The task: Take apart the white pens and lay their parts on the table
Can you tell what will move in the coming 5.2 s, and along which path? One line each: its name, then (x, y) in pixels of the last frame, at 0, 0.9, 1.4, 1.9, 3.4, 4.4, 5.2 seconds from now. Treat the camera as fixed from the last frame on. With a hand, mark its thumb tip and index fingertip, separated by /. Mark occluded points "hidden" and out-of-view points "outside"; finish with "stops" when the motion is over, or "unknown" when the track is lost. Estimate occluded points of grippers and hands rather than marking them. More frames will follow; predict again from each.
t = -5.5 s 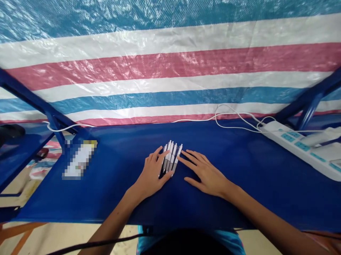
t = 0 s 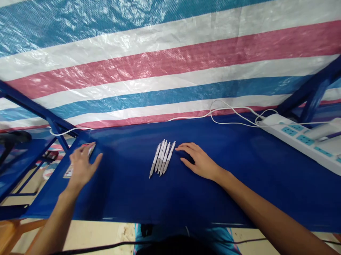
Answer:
white pen barrel: (170, 156) (179, 155) (185, 143) (178, 145) (178, 148) (179, 149) (176, 147)
left hand: (107, 154)/(106, 143) (161, 160)/(164, 153) (178, 149)/(179, 147) (171, 145)/(171, 146) (170, 147)/(173, 148) (170, 147)/(173, 148) (168, 144)/(170, 151)
right hand: (181, 158)/(173, 151) (180, 155)/(178, 156) (183, 145)/(183, 143) (186, 144)/(184, 144) (187, 148)/(184, 153) (190, 151)/(194, 159) (186, 148)/(184, 153)

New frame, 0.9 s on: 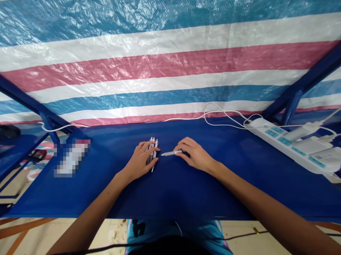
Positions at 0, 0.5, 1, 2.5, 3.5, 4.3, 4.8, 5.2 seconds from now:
white pen barrel: (174, 152) (180, 141) (173, 143) (173, 146) (174, 147) (172, 145) (172, 144) (171, 142)
left hand: (156, 157)/(160, 151) (173, 146)/(174, 145) (167, 143)/(167, 144) (166, 144)/(169, 146) (166, 144)/(168, 146) (163, 142)/(166, 149) (165, 141)/(167, 145) (164, 141)/(166, 144)
right hand: (175, 151)/(173, 153) (178, 142)/(178, 141) (181, 141)/(179, 142) (181, 145)/(179, 151) (185, 149)/(188, 156) (180, 146)/(178, 151) (181, 140)/(185, 150) (180, 142)/(183, 145)

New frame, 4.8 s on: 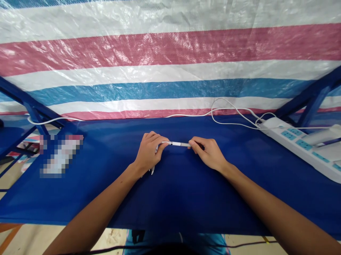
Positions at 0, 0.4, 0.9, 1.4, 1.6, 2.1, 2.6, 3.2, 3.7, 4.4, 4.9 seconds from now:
right hand: (187, 140)/(189, 151) (185, 142)/(188, 145) (185, 144)/(186, 142) (186, 141)/(186, 144) (186, 143)/(187, 143) (187, 144)/(186, 140) (185, 141)/(187, 148) (185, 143)/(187, 144) stops

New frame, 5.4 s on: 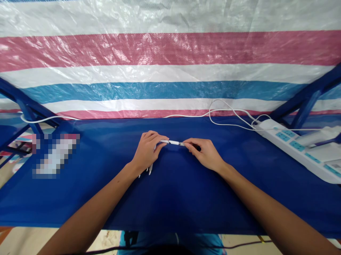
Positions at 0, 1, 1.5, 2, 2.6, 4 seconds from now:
gray pen grip section: hidden (186, 142) (188, 141) (190, 145) (194, 147) (202, 145)
black ink refill: hidden hidden (178, 140) (181, 143) (184, 145) (189, 145)
right hand: (182, 143)/(180, 148) (183, 144)/(183, 144) (186, 142)/(182, 140) (184, 145)/(180, 145) (185, 146)/(184, 148) (197, 147)/(196, 149)

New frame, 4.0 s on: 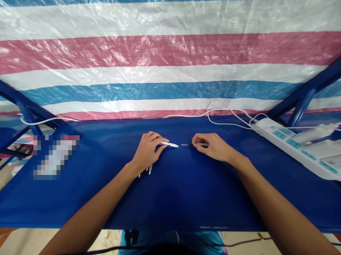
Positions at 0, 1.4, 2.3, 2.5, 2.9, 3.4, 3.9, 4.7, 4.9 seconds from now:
white pen barrel: (170, 145) (183, 163) (181, 156) (181, 155) stops
gray pen grip section: (201, 145) (199, 143) (197, 143) (197, 142) (198, 141) (192, 146) (191, 145) (194, 141) (194, 141)
black ink refill: (188, 145) (185, 142) (183, 141) (184, 140) (185, 138) (180, 146) (179, 146) (173, 142) (172, 142)
left hand: (166, 143)/(169, 143) (180, 158)/(179, 161) (176, 155)/(176, 155) (176, 153)/(175, 153) (176, 151)/(173, 145) (173, 147)/(176, 145) (170, 144)/(173, 145) (161, 139)/(164, 139) (161, 137)/(163, 138)
right hand: (196, 146)/(195, 148) (191, 143)/(191, 145) (188, 144)/(189, 145) (186, 142)/(189, 144) (189, 140)/(189, 142) (183, 147)/(180, 148) (182, 147)/(181, 146) (187, 142)/(184, 142) (187, 142)/(184, 142)

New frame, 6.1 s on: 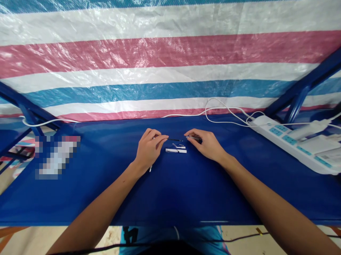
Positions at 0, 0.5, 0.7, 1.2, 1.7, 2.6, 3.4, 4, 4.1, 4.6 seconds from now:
gray pen grip section: (193, 138) (191, 137) (186, 143) (178, 144) (178, 146) (177, 145) (177, 148) (177, 144) (177, 142) (181, 140)
left hand: (166, 137)/(168, 137) (169, 142)/(172, 140) (175, 146)/(176, 141) (172, 143)/(173, 145) (171, 143)/(171, 147) (172, 144)/(173, 146) (171, 145)/(172, 150) (171, 142)/(172, 146) (170, 142)/(173, 142) (165, 141)/(171, 142)
right hand: (187, 138)/(183, 139) (186, 139)/(180, 135) (180, 143)/(181, 143) (179, 143)/(181, 147) (180, 143)/(184, 152) (181, 145)/(183, 153) (181, 147)/(180, 155) (180, 144)/(177, 146) (181, 141)/(178, 144) (184, 140)/(182, 142)

